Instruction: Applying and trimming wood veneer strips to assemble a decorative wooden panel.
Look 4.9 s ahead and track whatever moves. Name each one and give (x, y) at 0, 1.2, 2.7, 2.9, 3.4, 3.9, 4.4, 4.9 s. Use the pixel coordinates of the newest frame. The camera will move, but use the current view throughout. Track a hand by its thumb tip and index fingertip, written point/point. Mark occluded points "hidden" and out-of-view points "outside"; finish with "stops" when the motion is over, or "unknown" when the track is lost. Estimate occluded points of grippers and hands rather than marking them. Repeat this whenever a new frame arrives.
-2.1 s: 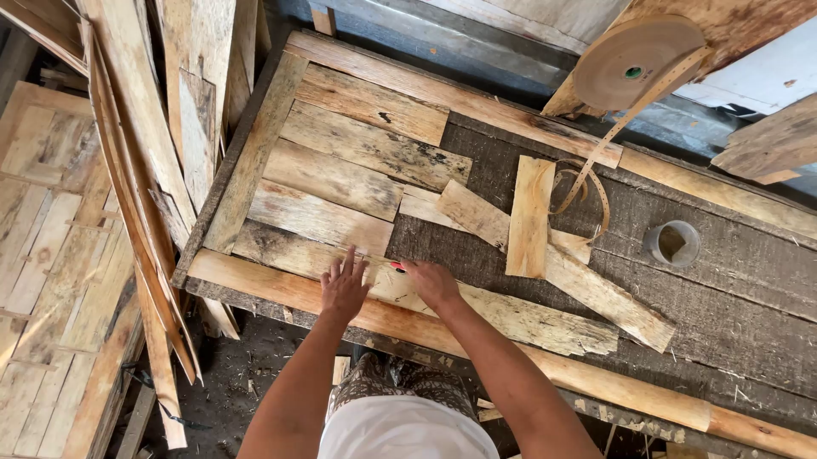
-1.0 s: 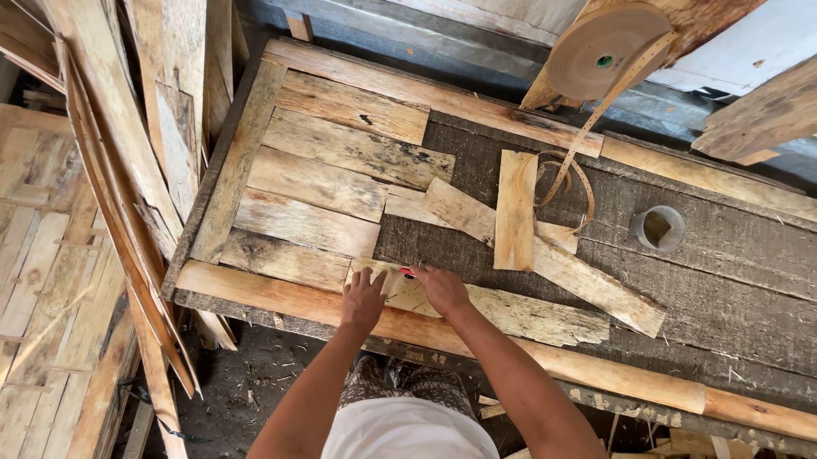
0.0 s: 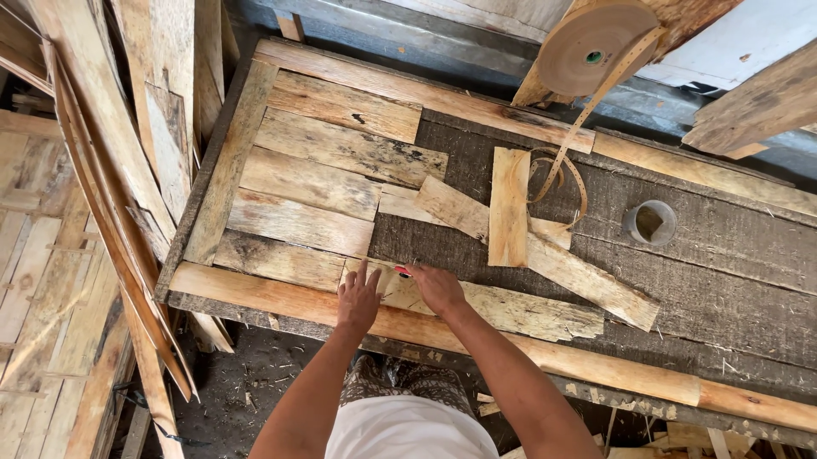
red utility knife: (401, 270) (450, 283) (463, 305) (454, 305) (449, 303) (446, 302) stops
left hand: (379, 296)/(377, 268) (381, 296)/(378, 269) (407, 307)/(416, 286) (410, 317)/(424, 290) (410, 314)/(425, 288) (409, 317)/(429, 283) stops
right hand: (415, 275)/(406, 265) (473, 292)/(459, 276) (463, 318)/(469, 305) (454, 321)/(462, 300) (447, 320)/(459, 296) (441, 321)/(456, 295) stops

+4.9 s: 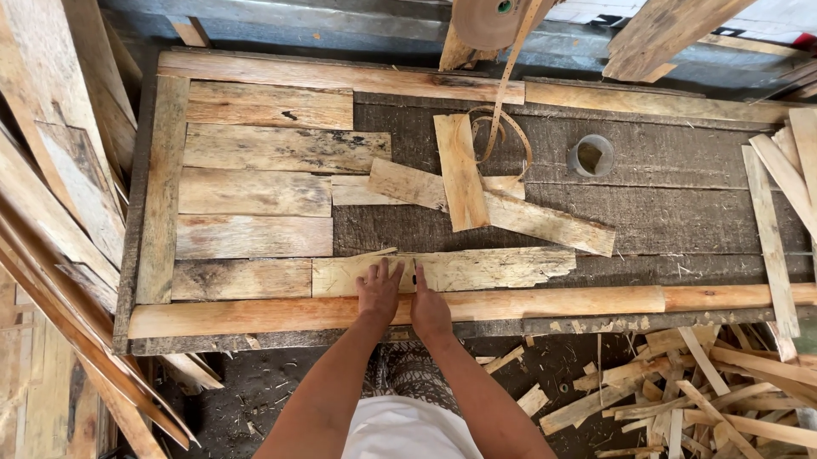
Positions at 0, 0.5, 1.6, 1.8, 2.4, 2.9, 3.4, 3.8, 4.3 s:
red utility knife: (415, 277) (414, 281) (417, 305) (420, 288) (415, 275) (415, 293) (419, 284) (416, 274) (415, 276)
right hand: (416, 298)/(423, 264) (414, 303)/(422, 269) (420, 324)/(425, 295) (421, 305)/(427, 275) (416, 290)/(422, 261) (418, 311)/(422, 278) (419, 302)/(424, 272) (416, 290)/(422, 262) (416, 292)/(421, 264)

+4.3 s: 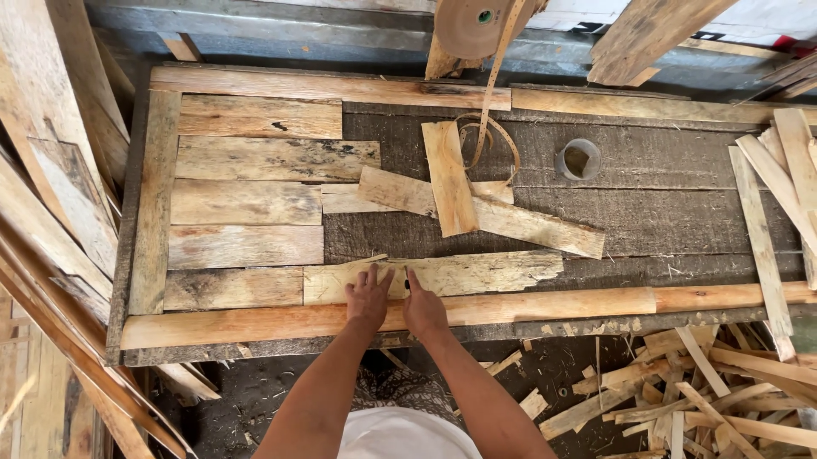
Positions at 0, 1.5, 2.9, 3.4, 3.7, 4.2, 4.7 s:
red utility knife: (407, 282) (407, 278) (408, 292) (438, 260) (438, 246) (430, 239) (406, 234)
long speckled veneer strip with ragged end: (484, 273) (484, 273) (484, 273) (484, 273) (490, 271) (502, 271) (492, 258)
right hand: (408, 297)/(413, 269) (408, 292)/(414, 265) (409, 305)/(415, 278) (439, 273)/(445, 272) (442, 259)/(449, 254) (436, 250)/(443, 247) (419, 243)/(418, 244)

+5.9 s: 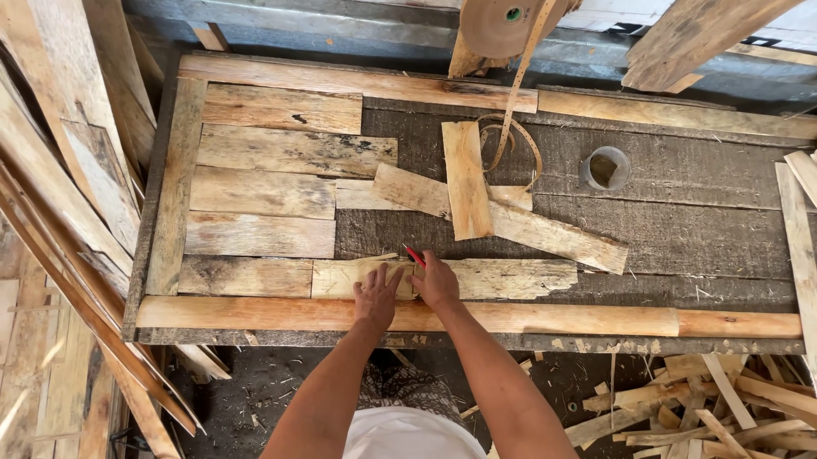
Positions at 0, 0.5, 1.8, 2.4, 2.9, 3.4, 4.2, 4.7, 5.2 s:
red utility knife: (415, 256) (414, 260) (429, 261) (433, 280) (415, 319) (410, 324) (403, 307) (386, 304) (386, 305)
left hand: (384, 301)/(399, 265) (391, 297)/(398, 262) (390, 294)/(397, 263) (393, 293)/(393, 266) (369, 321)/(359, 298) (349, 320)/(357, 299) (351, 317)/(352, 296) (350, 316)/(344, 292) (350, 314)/(341, 291)
right hand: (409, 278)/(425, 252) (411, 278)/(427, 255) (426, 278)/(447, 259) (428, 288)/(438, 281) (411, 324)/(415, 314) (408, 328)/(414, 324) (404, 313)/(405, 302) (389, 313)/(389, 298) (390, 314)/(390, 299)

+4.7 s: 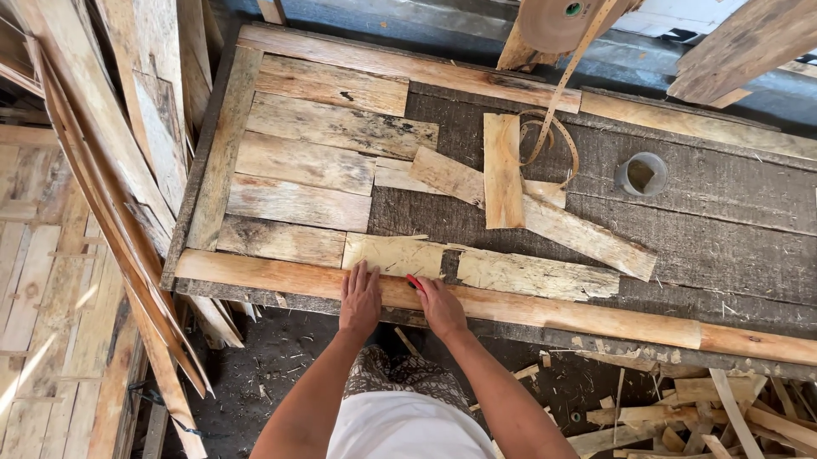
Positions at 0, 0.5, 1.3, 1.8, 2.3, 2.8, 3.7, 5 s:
red utility knife: (416, 283) (416, 284) (434, 267) (408, 237) (429, 222) (470, 251) (473, 244) (457, 250)
thin veneer sliver: (407, 237) (407, 237) (407, 237) (403, 227) (400, 217) (442, 242) (443, 236) (449, 242)
left hand: (379, 291)/(375, 267) (379, 289)/(373, 266) (384, 286)/(374, 266) (389, 280)/(381, 256) stops
right hand: (418, 291)/(420, 278) (419, 293)/(420, 279) (437, 278)/(438, 272) (414, 252)/(411, 228) (430, 232)/(435, 225) (472, 261)/(474, 243) (481, 256)/(483, 243) (472, 255)/(463, 234)

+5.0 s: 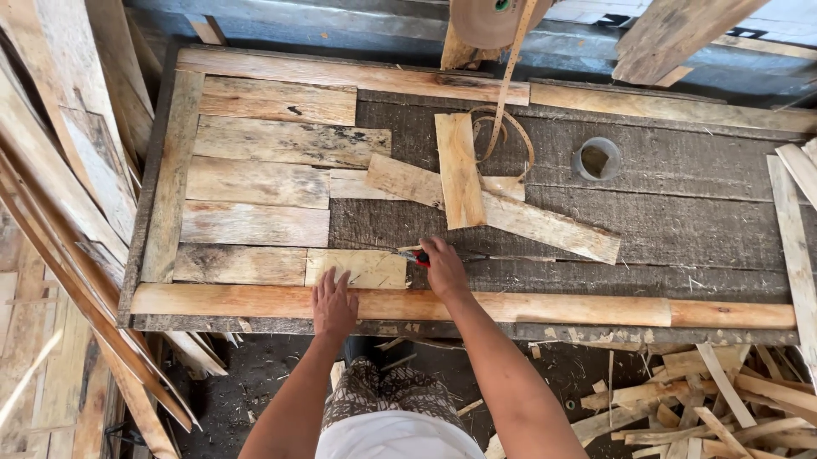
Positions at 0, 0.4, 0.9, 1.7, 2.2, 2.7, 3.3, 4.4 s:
red utility knife: (419, 256) (416, 252) (428, 297) (408, 275) (413, 280) (411, 274) (425, 252) (505, 225)
left hand: (355, 295)/(345, 270) (356, 294)/(345, 270) (357, 294)/(347, 270) (379, 309)/(386, 287) (379, 310)/(386, 287) (378, 310)/(384, 286) (375, 310)/(381, 286) (424, 260)/(415, 256)
right hand: (433, 260)/(423, 239) (428, 259)/(425, 250) (425, 299)/(428, 302) (406, 282)/(415, 283) (412, 287)/(417, 285) (405, 285)/(416, 283) (423, 257)/(431, 258) (497, 221)/(501, 218)

